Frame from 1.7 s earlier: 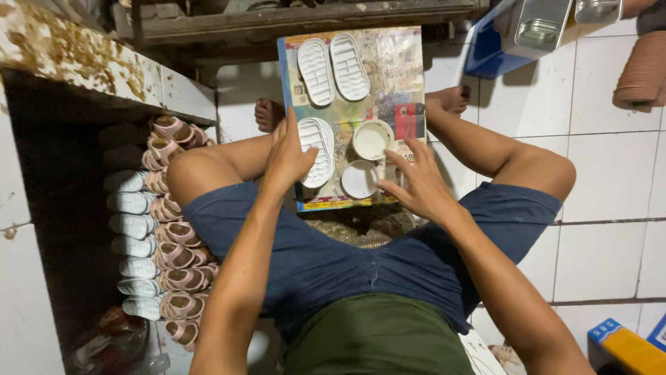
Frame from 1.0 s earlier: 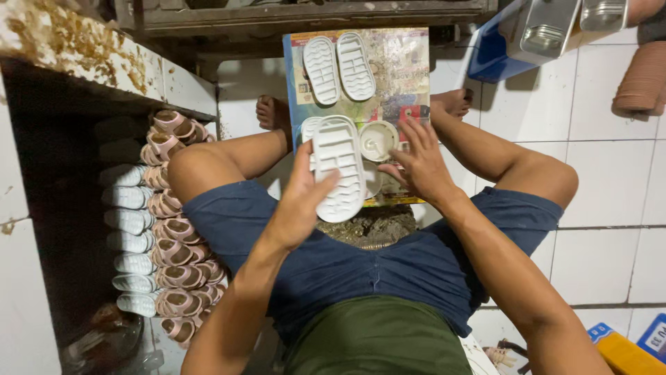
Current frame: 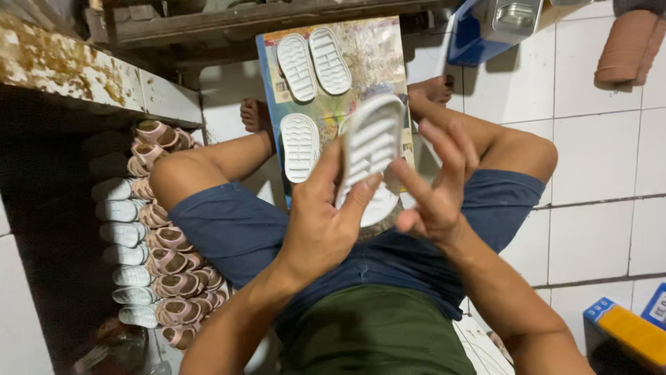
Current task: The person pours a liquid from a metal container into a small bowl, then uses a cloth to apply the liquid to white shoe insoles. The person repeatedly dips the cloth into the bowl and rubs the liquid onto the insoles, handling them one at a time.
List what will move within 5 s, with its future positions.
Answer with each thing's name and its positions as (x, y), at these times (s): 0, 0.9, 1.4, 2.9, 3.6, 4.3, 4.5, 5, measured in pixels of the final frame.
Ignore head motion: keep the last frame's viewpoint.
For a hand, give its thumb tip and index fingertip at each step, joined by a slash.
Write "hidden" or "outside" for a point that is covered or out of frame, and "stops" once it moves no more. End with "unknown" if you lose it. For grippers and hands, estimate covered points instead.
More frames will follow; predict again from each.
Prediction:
white ribbed shoe sole: (370, 158) (284, 159) (347, 203) (343, 132) (362, 169) (356, 185) (357, 197) (355, 205)
left hand: (370, 178)/(360, 131) (277, 154)/(284, 125) (343, 217)/(346, 159) (350, 157)/(331, 112) (334, 151)/(351, 120) (333, 190)/(343, 148) (336, 203)/(345, 161) (327, 194)/(343, 168)
right hand: (399, 235)/(393, 169) (355, 160)/(359, 130) (397, 228)/(381, 174) (387, 237)/(373, 193) (345, 223)/(365, 147) (365, 236)/(378, 161) (366, 225)/(365, 153) (348, 235)/(348, 173)

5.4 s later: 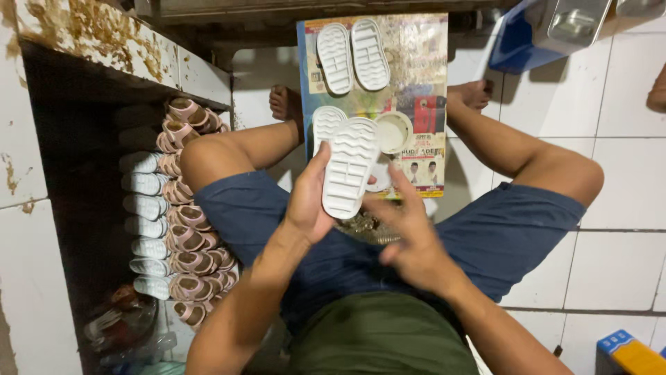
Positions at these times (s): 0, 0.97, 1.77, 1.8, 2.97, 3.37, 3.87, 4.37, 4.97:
white ribbed shoe sole: (349, 167) (345, 52) (346, 36) stops
white ribbed shoe sole: (325, 127) (325, 127) (325, 127) (325, 127) (368, 167) (409, 199) (398, 130) (323, 130) (379, 191)
left hand: (328, 144)/(365, 142) (318, 21)/(328, 20) (320, 52)/(307, 39) (323, 60)/(307, 41) (369, 192)/(367, 147) (408, 218)/(417, 176) (401, 159)/(392, 127) (316, 126)/(310, 104) (374, 211)/(379, 167)
right hand: (381, 243)/(369, 190) (392, 31)/(395, 22) (378, 60)/(397, 31) (378, 72)/(394, 41) (423, 191)/(423, 158) (435, 253)/(428, 168) (386, 240)/(403, 186) (385, 152)/(389, 123) (429, 235)/(421, 176)

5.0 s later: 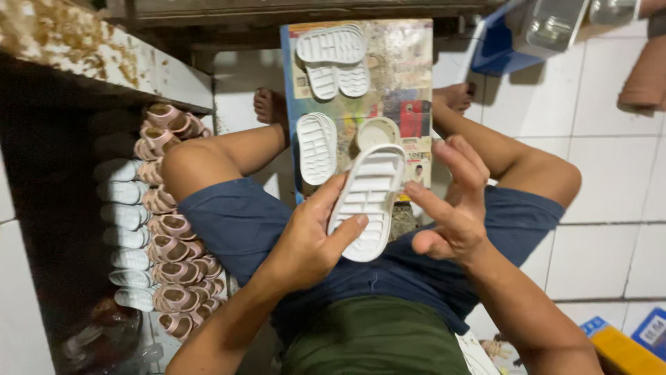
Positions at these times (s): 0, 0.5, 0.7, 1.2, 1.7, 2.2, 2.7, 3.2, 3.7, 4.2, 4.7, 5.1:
white ribbed shoe sole: (367, 202) (388, 191) (412, 182) (355, 145) (370, 186) (360, 193) (370, 203) (367, 212) (341, 97) (340, 80) stops
white ribbed shoe sole: (316, 148) (316, 148) (316, 148) (316, 148) (316, 148) (316, 148) (316, 148) (316, 148) (316, 148) (316, 148) (321, 147) (330, 169)
left hand: (362, 223)/(367, 178) (385, 214)/(384, 164) (400, 201)/(397, 148) (374, 164)/(330, 116) (342, 173)/(378, 149) (346, 175)/(368, 145) (345, 196)/(358, 154) (340, 189)/(368, 167) (314, 86)/(306, 78) (317, 89)/(310, 76) (328, 154)/(317, 126) (338, 180)/(334, 138)
right hand: (419, 248)/(409, 188) (416, 256)/(406, 198) (435, 244)/(425, 177) (392, 257)/(373, 193) (364, 279)/(358, 205) (358, 267)/(362, 193) (370, 255)/(386, 181) (367, 246)/(360, 195) (388, 79)/(387, 63) (363, 90)/(378, 61) (370, 168)/(377, 131) (383, 173)/(393, 162)

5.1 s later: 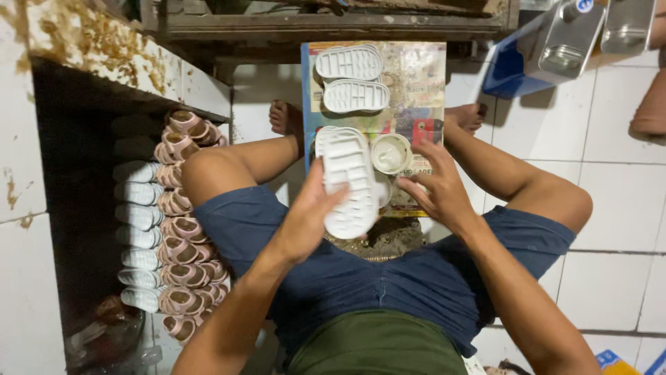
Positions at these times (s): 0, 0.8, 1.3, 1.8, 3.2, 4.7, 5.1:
white ribbed shoe sole: (347, 181) (424, 213) (412, 173) (330, 188) (432, 195) (381, 185) (370, 178)
left hand: (351, 192)/(349, 152) (408, 229)/(411, 181) (378, 183)/(381, 144) (324, 186)/(329, 153) (415, 206)/(411, 146) (357, 170)/(382, 145) (342, 162)/(368, 132)
right hand: (395, 188)/(405, 177) (438, 306)/(432, 239) (417, 225)/(394, 198) (395, 180)/(409, 167) (423, 294)/(430, 233) (356, 282)/(367, 206) (350, 290)/(362, 216)

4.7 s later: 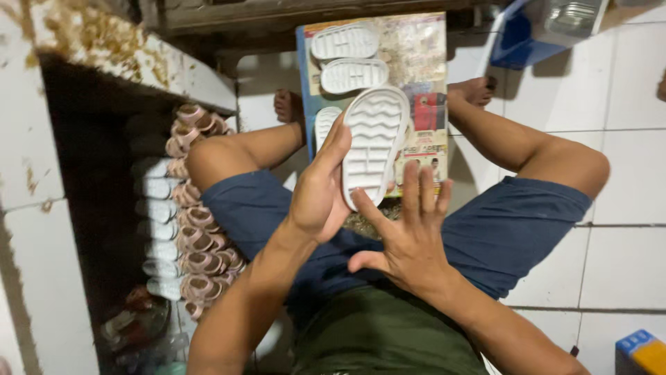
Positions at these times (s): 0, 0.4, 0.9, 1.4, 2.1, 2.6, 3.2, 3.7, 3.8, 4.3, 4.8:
white ribbed shoe sole: (373, 148) (361, 141) (383, 195) (350, 158) (339, 51) (335, 57) stops
white ribbed shoe sole: (326, 127) (326, 127) (326, 127) (326, 127) (326, 127) (289, 101) (230, 77) (389, 186) (410, 182) (349, 113) (214, 91)
left hand: (350, 136)/(376, 112) (333, 127)/(360, 98) (356, 190)/(372, 156) (326, 145)/(359, 129) (334, 133)/(310, 101) (343, 149)/(332, 116) (331, 156)/(326, 118) (396, 214)/(397, 158) (404, 206)/(402, 152) (356, 153)/(353, 114) (280, 147)/(285, 126)
right hand: (357, 252)/(365, 176) (352, 259)/(361, 187) (378, 224)/(379, 160) (353, 248)/(353, 189) (339, 84)/(383, 32) (373, 141)/(387, 99) (398, 162)/(410, 150) (435, 285)/(410, 196) (428, 235)/(423, 160) (403, 197)/(389, 184) (400, 160)/(416, 149)

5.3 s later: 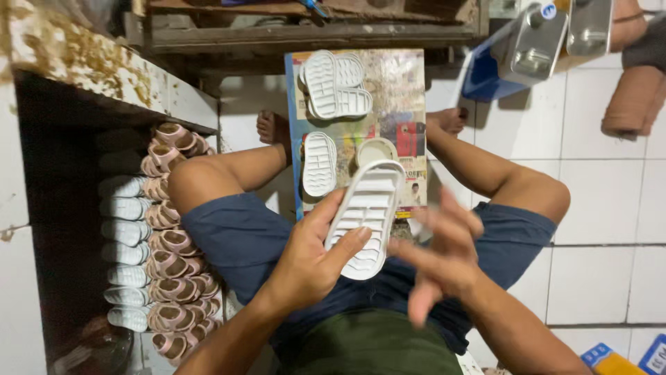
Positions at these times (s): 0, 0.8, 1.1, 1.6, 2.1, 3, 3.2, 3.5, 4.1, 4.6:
white ribbed shoe sole: (366, 219) (380, 177) (354, 176) (363, 211) (366, 209) (361, 214) (364, 187) (364, 117) (354, 86) (354, 86)
left hand: (374, 233)/(379, 196) (384, 187)/(357, 145) (363, 187)/(344, 143) (341, 187)/(369, 167) (345, 183)/(371, 163) (332, 197)/(360, 177) (347, 178)/(355, 149) (341, 153)/(335, 125) (327, 174)/(312, 140) (321, 164)/(330, 148)
right hand: (425, 323)/(395, 237) (404, 250)/(402, 198) (405, 258)/(381, 216) (359, 282)/(365, 209) (344, 282)/(349, 206) (347, 276)/(348, 220) (354, 237)/(391, 176) (373, 151)/(409, 114) (350, 132)/(385, 82) (373, 183)/(377, 154)

